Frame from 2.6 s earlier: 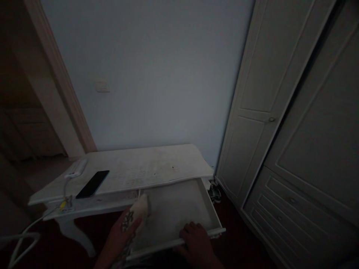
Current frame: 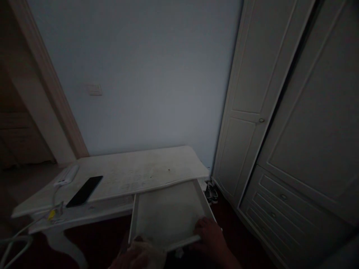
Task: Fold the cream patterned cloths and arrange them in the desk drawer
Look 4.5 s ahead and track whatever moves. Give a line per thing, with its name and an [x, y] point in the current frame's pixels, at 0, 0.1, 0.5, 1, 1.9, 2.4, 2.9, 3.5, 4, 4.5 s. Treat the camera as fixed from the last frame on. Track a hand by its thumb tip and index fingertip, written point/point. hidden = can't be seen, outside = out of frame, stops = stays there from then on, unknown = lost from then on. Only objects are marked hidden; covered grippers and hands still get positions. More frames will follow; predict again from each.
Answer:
cream patterned cloth: hidden hidden hidden [148, 236] [163, 232] [157, 232] [154, 209] [175, 228] [158, 228] hidden
right hand: [189, 246]/[194, 238] [189, 244]/[194, 237] [192, 244]/[194, 238] [190, 249]/[194, 237] [191, 250]/[195, 237] [188, 248]/[194, 236] [188, 248]/[194, 236] [188, 247]/[193, 230] [212, 235]/[211, 227] [210, 235]/[215, 217]

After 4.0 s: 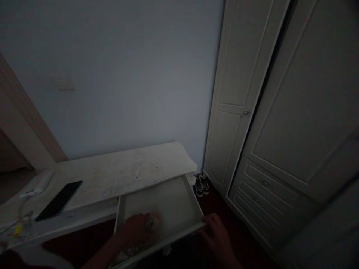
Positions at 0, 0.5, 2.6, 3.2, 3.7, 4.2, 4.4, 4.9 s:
cream patterned cloth: [148, 227] hidden hidden [157, 207] [171, 211] [167, 208] [177, 214] [145, 206]
right hand: [200, 227]/[200, 219] [199, 228]/[203, 210] [202, 214]/[199, 211] [196, 199]/[195, 203] stops

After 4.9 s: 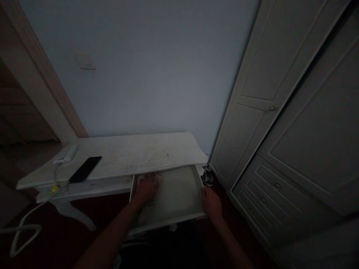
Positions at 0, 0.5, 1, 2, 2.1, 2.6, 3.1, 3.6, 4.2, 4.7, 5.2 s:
cream patterned cloth: [154, 187] [184, 194] [148, 197] [155, 194] [158, 198] [186, 195] [158, 190] [184, 202] [155, 187] [191, 195] hidden
left hand: [157, 185]/[155, 177] [185, 193]/[186, 185] [156, 191]/[155, 180] [159, 191]/[158, 180] [161, 197]/[160, 186] [188, 197]/[187, 186] [160, 187]/[159, 179] [193, 211]/[191, 198] [157, 186]/[159, 177] [192, 199]/[194, 190] unknown

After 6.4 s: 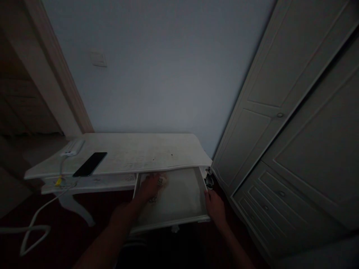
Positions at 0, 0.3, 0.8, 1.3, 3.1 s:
cream patterned cloth: [159, 186] [163, 200] [163, 200] [162, 200] [178, 175]
left hand: [159, 185]/[160, 176] [163, 204]/[166, 190] [163, 205]/[165, 191] [163, 205]/[164, 190] [158, 182]/[161, 180]
right hand: [206, 192]/[204, 193] [206, 192]/[205, 194] [207, 192]/[205, 193] [207, 191]/[205, 193] [180, 178]/[181, 169]

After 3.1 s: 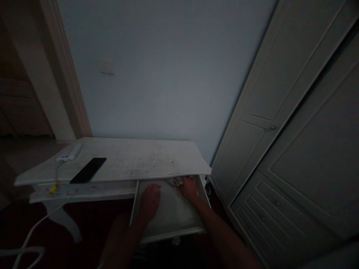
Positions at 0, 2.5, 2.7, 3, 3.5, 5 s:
cream patterned cloth: [177, 183] [180, 191] [179, 188] [164, 188] [153, 213] [153, 197]
right hand: [179, 186]/[180, 177] [184, 194]/[182, 183] [184, 193]/[183, 180] [163, 193]/[165, 180] [151, 224]/[148, 212] [151, 203]/[153, 191]

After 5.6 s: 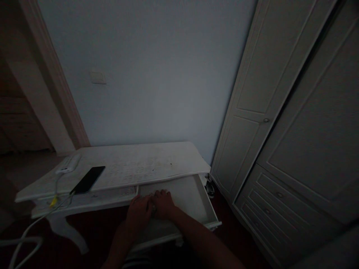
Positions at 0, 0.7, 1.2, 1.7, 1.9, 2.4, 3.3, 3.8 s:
cream patterned cloth: [153, 207] [153, 209] [152, 215] [151, 220] [152, 223] [151, 229] [159, 226] [166, 224]
right hand: [151, 214]/[151, 200] [149, 219]/[149, 204] [148, 223]/[147, 205] [148, 224]/[144, 207] [149, 227]/[143, 211] [153, 236]/[149, 223] [165, 231]/[156, 223] [170, 230]/[161, 221]

